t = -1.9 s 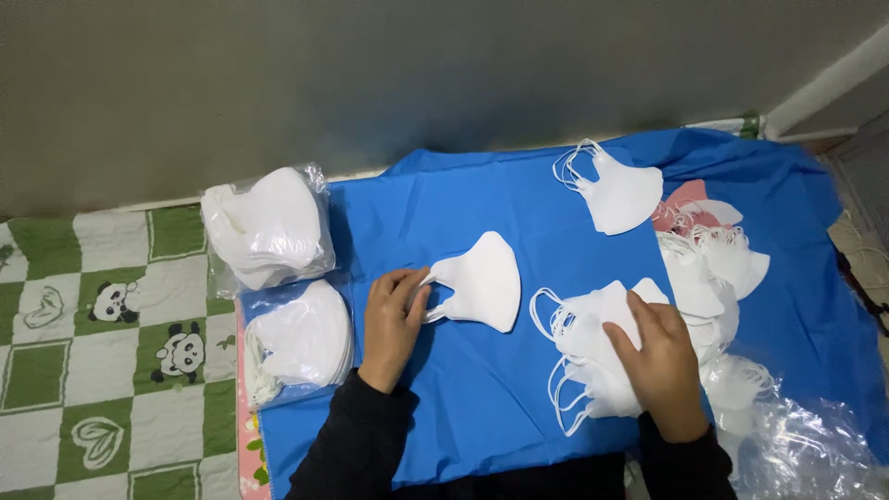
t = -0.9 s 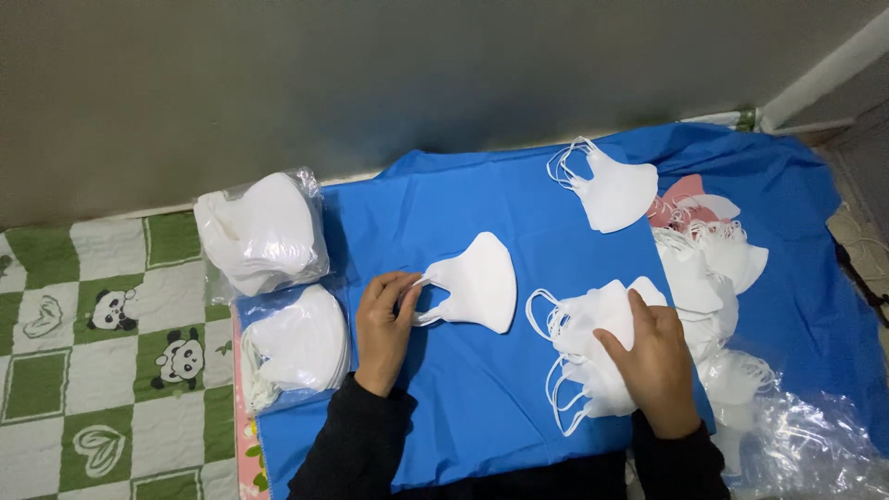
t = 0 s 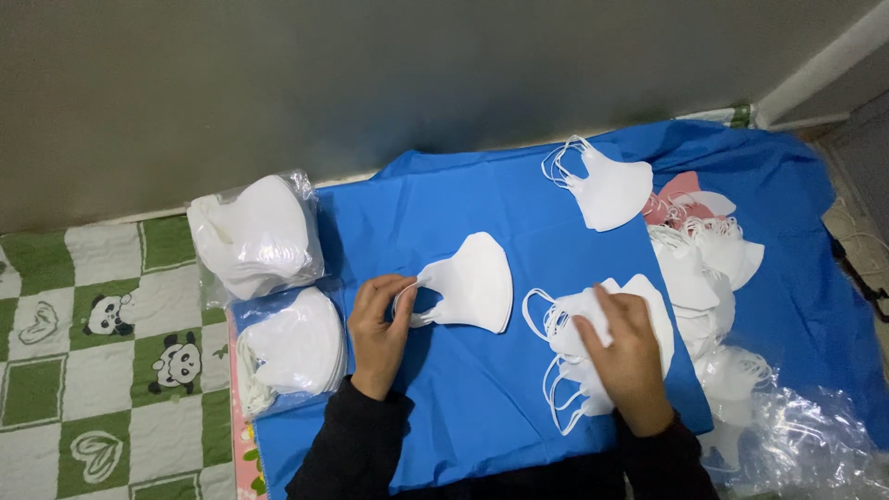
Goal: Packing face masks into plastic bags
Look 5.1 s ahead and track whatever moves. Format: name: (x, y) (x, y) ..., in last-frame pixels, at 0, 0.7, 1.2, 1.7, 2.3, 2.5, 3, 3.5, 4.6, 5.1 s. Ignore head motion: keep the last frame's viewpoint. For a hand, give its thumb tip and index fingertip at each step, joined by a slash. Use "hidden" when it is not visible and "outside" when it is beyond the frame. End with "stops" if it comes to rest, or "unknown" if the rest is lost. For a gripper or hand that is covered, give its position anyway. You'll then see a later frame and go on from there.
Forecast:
left hand: (416, 291)/(414, 282) (415, 289)/(414, 278) (418, 290)/(422, 278) (416, 292)/(424, 279) (416, 293)/(421, 277) (416, 293)/(420, 277) (415, 290)/(414, 277) (429, 292)/(431, 261) (430, 291)/(421, 263) (430, 294)/(424, 267)
right hand: (576, 323)/(596, 289) (510, 311)/(514, 288) (496, 289)/(514, 276) (494, 287)/(509, 283) (504, 282)/(511, 288) (506, 281)/(511, 288) (509, 282)/(515, 291) (498, 278)/(515, 254) (609, 345)/(643, 304) (618, 339)/(626, 299)

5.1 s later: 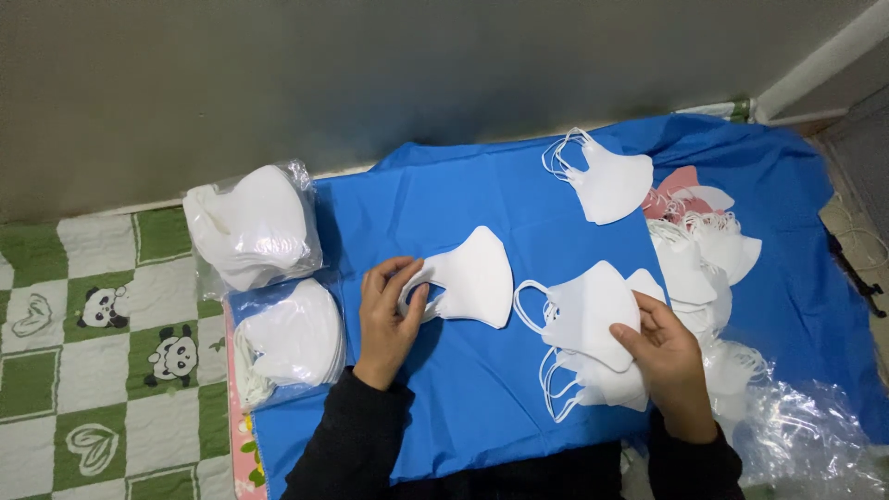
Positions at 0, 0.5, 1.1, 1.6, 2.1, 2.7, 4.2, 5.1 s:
white folded face mask: (594, 314) (526, 317) (505, 335) (487, 295) (480, 284) stops
left hand: (429, 289)/(423, 262) (516, 377)/(516, 322) (474, 331)/(477, 306) (420, 293)/(425, 275) (415, 291)/(422, 272) (449, 301)/(430, 263) (450, 300)/(435, 267) (429, 288)/(429, 273)
right hand: (617, 334)/(625, 294) (547, 325)/(536, 298) (533, 319)/(528, 319) (526, 292)/(525, 286) (512, 279)/(513, 274) (504, 289)/(509, 265) (516, 295)/(507, 289) (506, 277)/(511, 254)

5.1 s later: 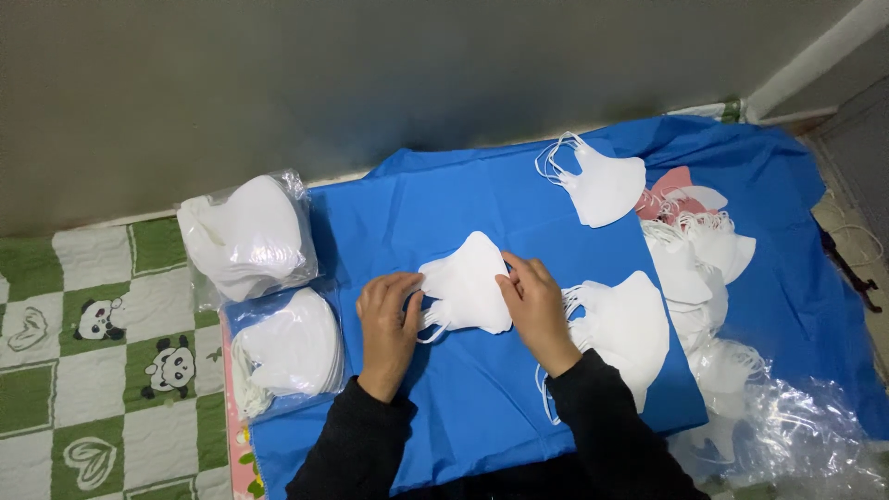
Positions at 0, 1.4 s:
white folded face mask: (471, 285) (580, 195)
left hand: (423, 292)/(424, 277) (441, 304)/(434, 295)
right hand: (500, 278)/(505, 256) (632, 205)/(642, 192)

